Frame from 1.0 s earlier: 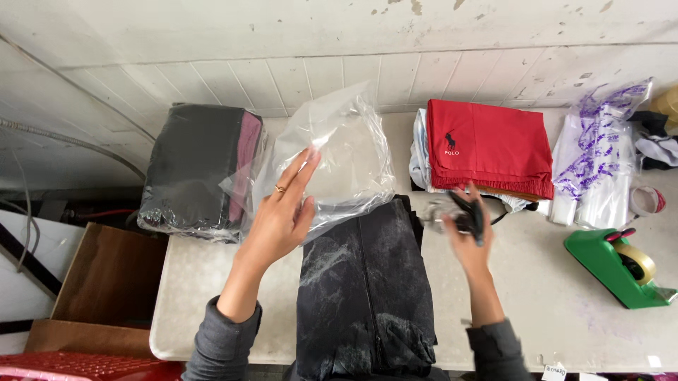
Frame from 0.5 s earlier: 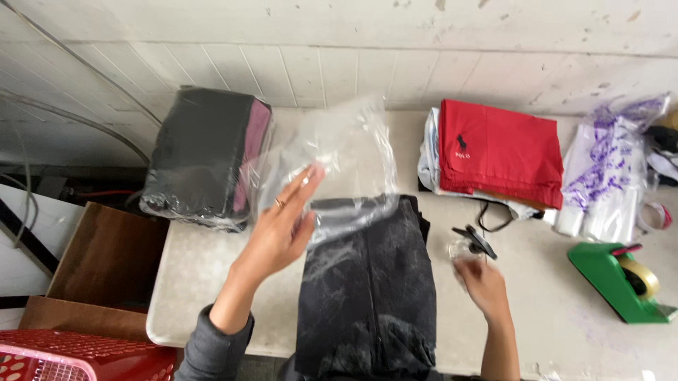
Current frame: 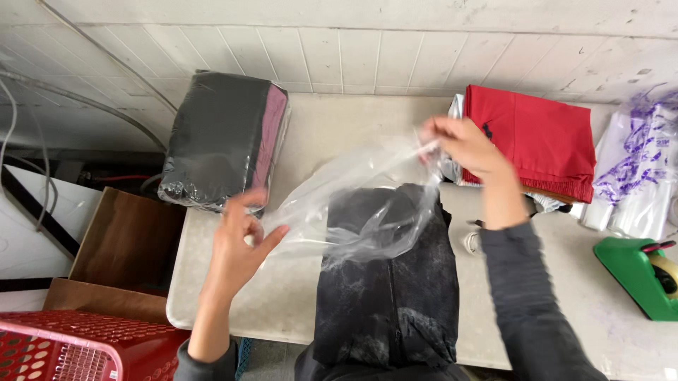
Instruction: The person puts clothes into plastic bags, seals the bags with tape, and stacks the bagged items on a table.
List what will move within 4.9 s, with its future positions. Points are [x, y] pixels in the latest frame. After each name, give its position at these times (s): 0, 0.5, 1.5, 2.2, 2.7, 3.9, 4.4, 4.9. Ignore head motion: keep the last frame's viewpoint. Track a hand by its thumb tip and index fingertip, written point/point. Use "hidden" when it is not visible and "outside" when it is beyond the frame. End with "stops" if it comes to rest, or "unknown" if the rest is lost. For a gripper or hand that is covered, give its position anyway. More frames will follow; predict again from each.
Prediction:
clear plastic bag: [358, 203] [381, 196] [363, 165] [372, 182] [367, 181] [367, 156] stops
stack of folded black marbled shorts: [388, 277] [388, 277] [383, 287] [376, 292] [376, 296] [379, 262] stops
left hand: [288, 239]/[266, 209] [299, 179]/[295, 196] [336, 227]/[335, 232] [310, 259]/[315, 259] [291, 278]/[300, 276] [315, 196]/[330, 211] [314, 219]/[319, 216] [324, 236]/[327, 233]
right hand: [425, 148]/[420, 149] [460, 221]/[451, 206] [424, 224]/[423, 227] [451, 248]/[445, 253] [439, 235]/[447, 236] [420, 204]/[431, 210] [425, 206]/[431, 196] [430, 206]/[430, 202]

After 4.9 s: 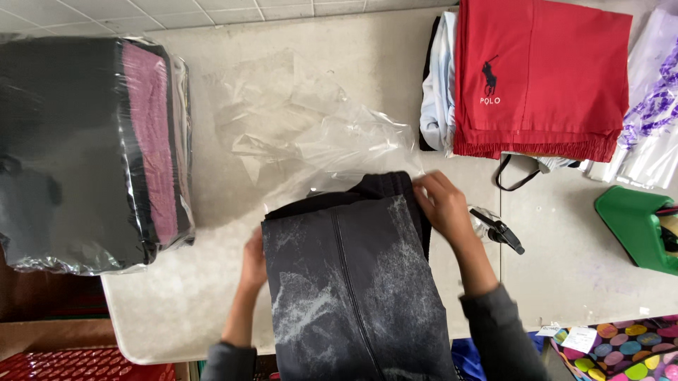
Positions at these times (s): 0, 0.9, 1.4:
clear plastic bag: [318, 132] [311, 135] [318, 150]
stack of folded black marbled shorts: [355, 280] [355, 280] [369, 304]
left hand: [284, 247]/[287, 239] [276, 223]/[289, 225] [312, 234]/[300, 242]
right hand: [414, 195]/[413, 191] [410, 196]/[395, 198] [393, 228]/[413, 221]

